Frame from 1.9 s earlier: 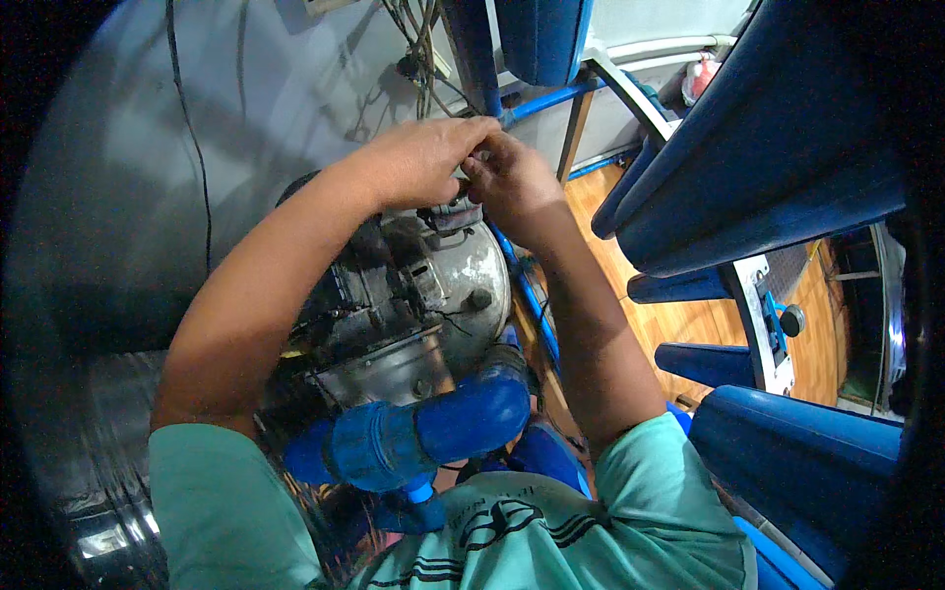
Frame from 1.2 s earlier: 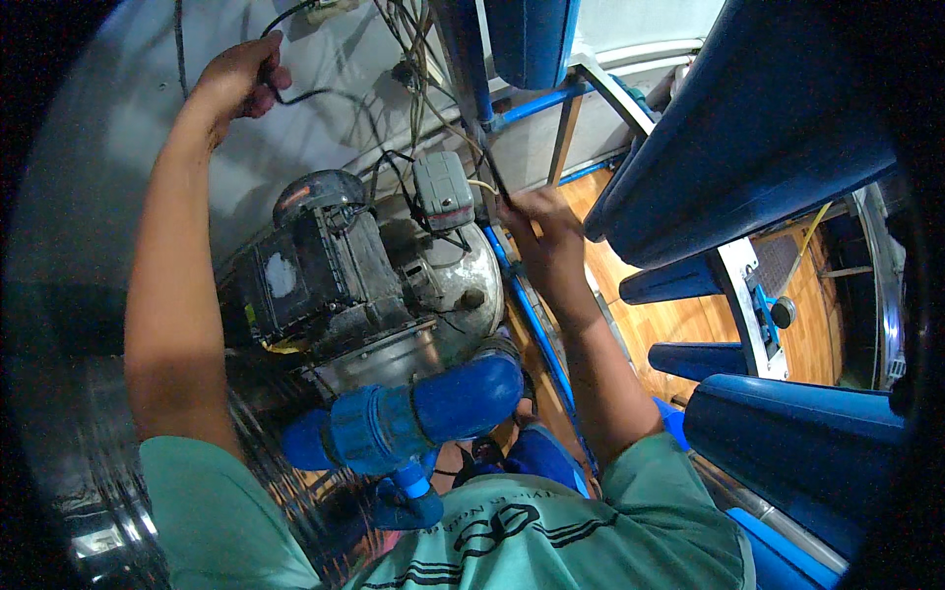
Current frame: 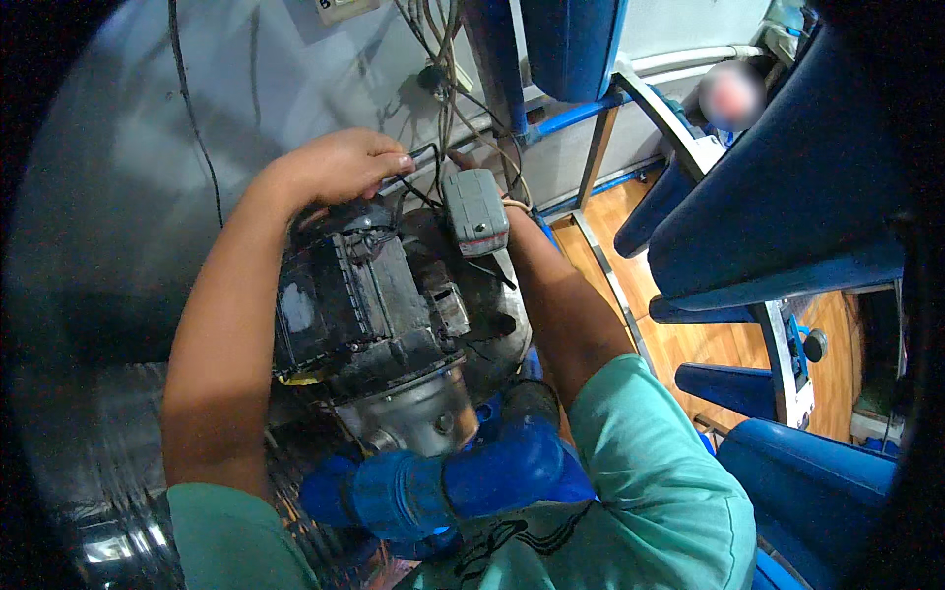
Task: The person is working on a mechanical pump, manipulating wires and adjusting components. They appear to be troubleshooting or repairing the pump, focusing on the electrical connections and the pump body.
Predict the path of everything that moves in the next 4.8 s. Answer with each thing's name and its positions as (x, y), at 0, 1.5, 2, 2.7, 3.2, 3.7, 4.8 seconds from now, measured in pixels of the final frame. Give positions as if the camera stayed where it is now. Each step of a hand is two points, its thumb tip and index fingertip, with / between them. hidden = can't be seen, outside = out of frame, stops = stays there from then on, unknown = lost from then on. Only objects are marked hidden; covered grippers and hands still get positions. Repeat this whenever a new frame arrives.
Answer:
black power cord with plug: (430, 150) (540, 293) (520, 247) (493, 249) (500, 273) (534, 333) (536, 288)
left hand: (406, 158)/(397, 175) (422, 270)/(422, 244) (412, 263)/(418, 245) (427, 257)/(418, 249) (434, 271)/(431, 253) (516, 333)/(517, 316) (485, 323)/(482, 313)
right hand: (456, 186)/(451, 166) (613, 435)/(609, 429) (536, 263)/(548, 231) (515, 238)/(514, 237) (590, 395)/(588, 390) (572, 374)/(557, 343) (587, 328)/(586, 306)

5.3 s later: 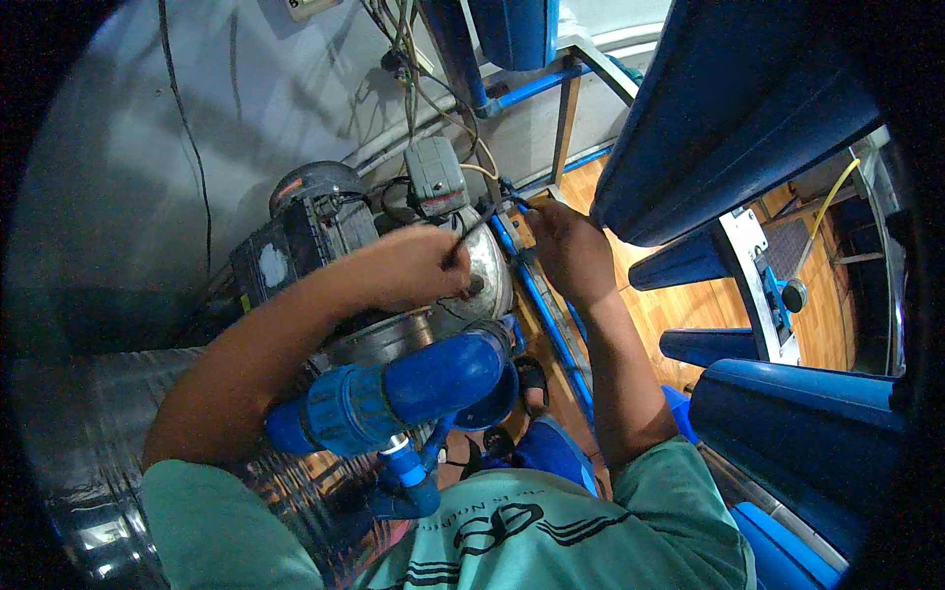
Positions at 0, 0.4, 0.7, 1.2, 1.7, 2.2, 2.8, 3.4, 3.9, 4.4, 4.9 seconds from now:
black power cord with plug: (480, 221) (439, 125) (425, 140) (370, 68) (344, 89) (313, 92) (376, 131) (385, 141) (448, 236) (447, 250) (449, 242)
left hand: (463, 276)/(451, 277) (389, 158)/(390, 152) (346, 120)/(350, 115) (339, 118)/(340, 116) (328, 120)/(328, 130) (311, 96)/(322, 124) (315, 138)/(314, 150) (333, 146)/(327, 146) (397, 202)/(394, 183) (393, 242)/(390, 222) (396, 259)/(397, 229)
right hand: (532, 219)/(537, 219) (493, 195)/(503, 184) (562, 288)/(563, 283) (484, 178)/(476, 172) (419, 134)/(428, 131) (411, 100)/(415, 98) (490, 204)/(498, 188) (438, 168)/(455, 131) (455, 199)/(453, 199) (503, 227)/(510, 228) (536, 283)/(542, 281)

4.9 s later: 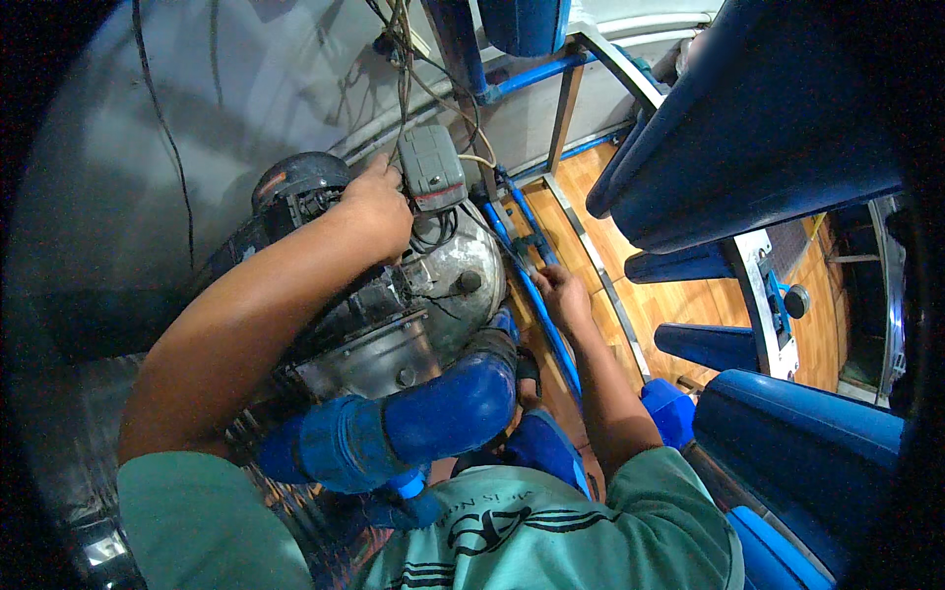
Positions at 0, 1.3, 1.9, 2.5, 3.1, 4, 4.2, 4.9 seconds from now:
black power cord with plug: (443, 236) (431, 226) (426, 223) (417, 227) (441, 222) stops
left hand: (387, 255)/(389, 222) (391, 271)/(394, 231) (391, 268)/(382, 228) (382, 248)/(383, 212) (381, 172)/(383, 158) (396, 136)/(388, 112) (387, 144)/(375, 132) (412, 159)/(399, 133)
right hand: (533, 278)/(540, 275) (442, 225)/(451, 209) (421, 232)/(440, 216) (423, 234)/(433, 225) (489, 209)/(484, 203) (483, 203)/(481, 189) (450, 189)/(443, 182) (578, 355)/(581, 353)

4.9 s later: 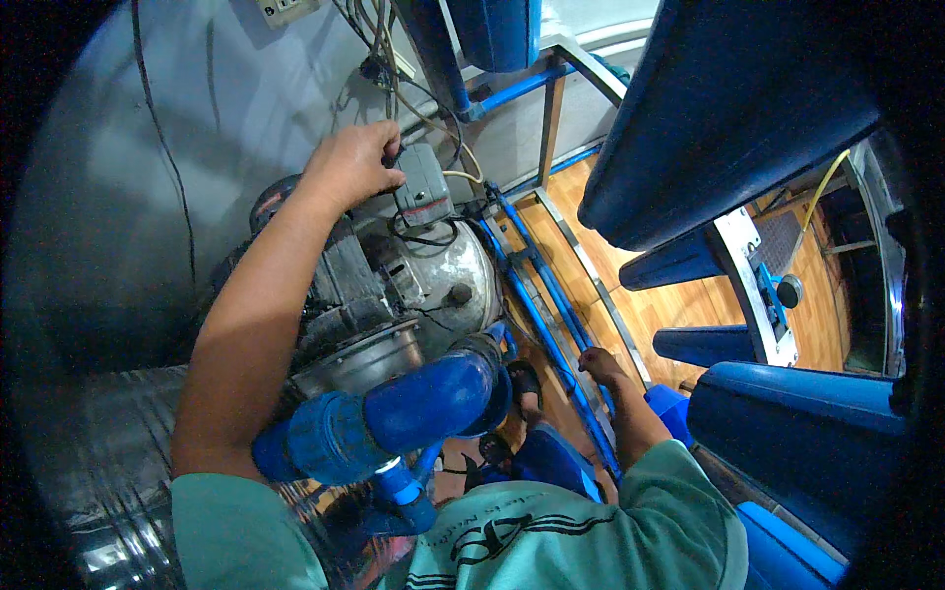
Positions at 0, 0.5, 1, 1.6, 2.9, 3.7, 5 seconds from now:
black power cord with plug: (428, 239) (431, 233) (431, 232) (432, 236) (399, 193) (417, 236) (387, 219)
left hand: (398, 178)/(384, 153) (395, 178)/(383, 151) (400, 176)/(385, 149) (395, 177)/(380, 152) (373, 173)/(367, 146) (379, 208)/(375, 177) (366, 119)/(373, 134)
right hand: (577, 364)/(580, 362) (478, 224)/(475, 202) (464, 212)/(458, 203) (539, 381)/(543, 374) (428, 103)/(421, 104) (458, 195)/(448, 185) (349, 121)/(338, 116)

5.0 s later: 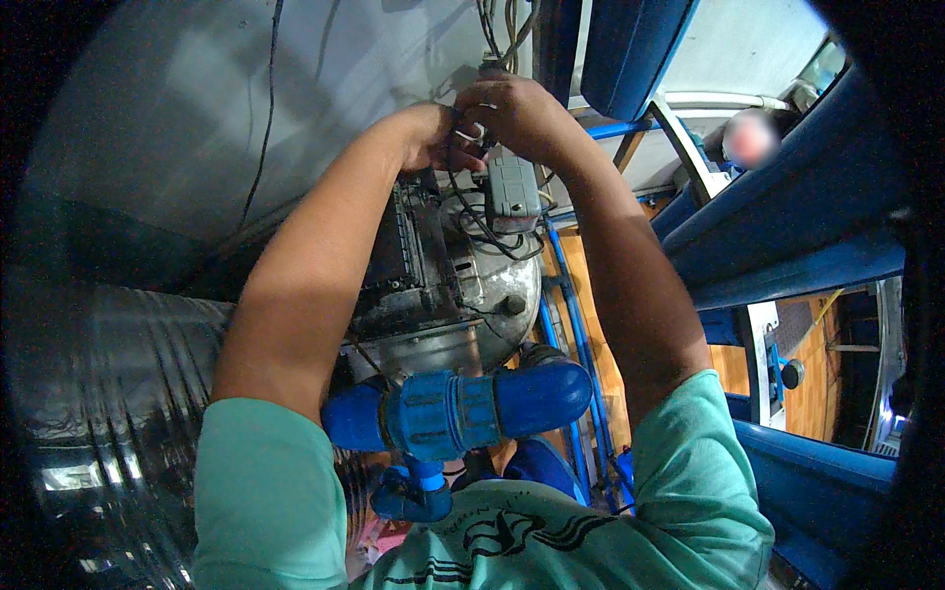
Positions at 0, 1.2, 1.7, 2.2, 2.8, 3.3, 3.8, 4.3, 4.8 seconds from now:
black power cord with plug: (475, 218) (491, 229) (503, 242) (513, 223) (498, 242) (493, 251) (493, 248) (493, 238) (479, 245)
left hand: (479, 119)/(481, 135) (495, 102)/(498, 132) (504, 151)/(495, 151) (486, 112)/(492, 134) (465, 164)/(473, 150) (487, 187)/(497, 162) (496, 179)/(497, 150) (487, 171)/(478, 141) (488, 158)/(474, 136)
right hand: (473, 118)/(463, 109) (528, 173)/(523, 165) (518, 197)/(508, 185) (492, 111)/(493, 105) (574, 184)/(562, 195) (503, 218)/(499, 201) (546, 236)/(541, 239) (534, 213)/(537, 235) (506, 261)/(540, 247)

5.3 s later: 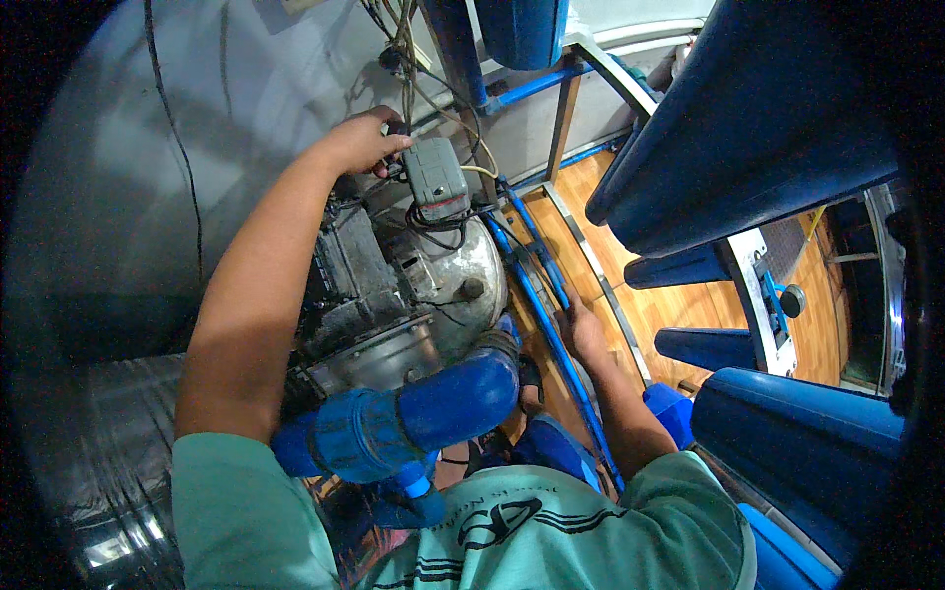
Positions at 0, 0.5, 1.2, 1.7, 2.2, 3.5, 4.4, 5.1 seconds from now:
black power cord with plug: (440, 227) (445, 218) (419, 245) (419, 240) (421, 238) (441, 229) hidden hidden
left hand: (410, 143)/(399, 129) (417, 162)/(401, 144) (387, 214)/(410, 184) (388, 230)/(404, 211) (391, 227)/(394, 217) (189, 298)/(161, 245) (357, 369)/(343, 354) (353, 354)/(349, 344)
right hand: (557, 311)/(559, 301) (520, 241)/(518, 221) (434, 277)/(441, 264) (443, 252)/(451, 241) (436, 242)/(446, 246) (460, 236)/(470, 203) (520, 421)/(514, 402) (427, 473)/(433, 412)

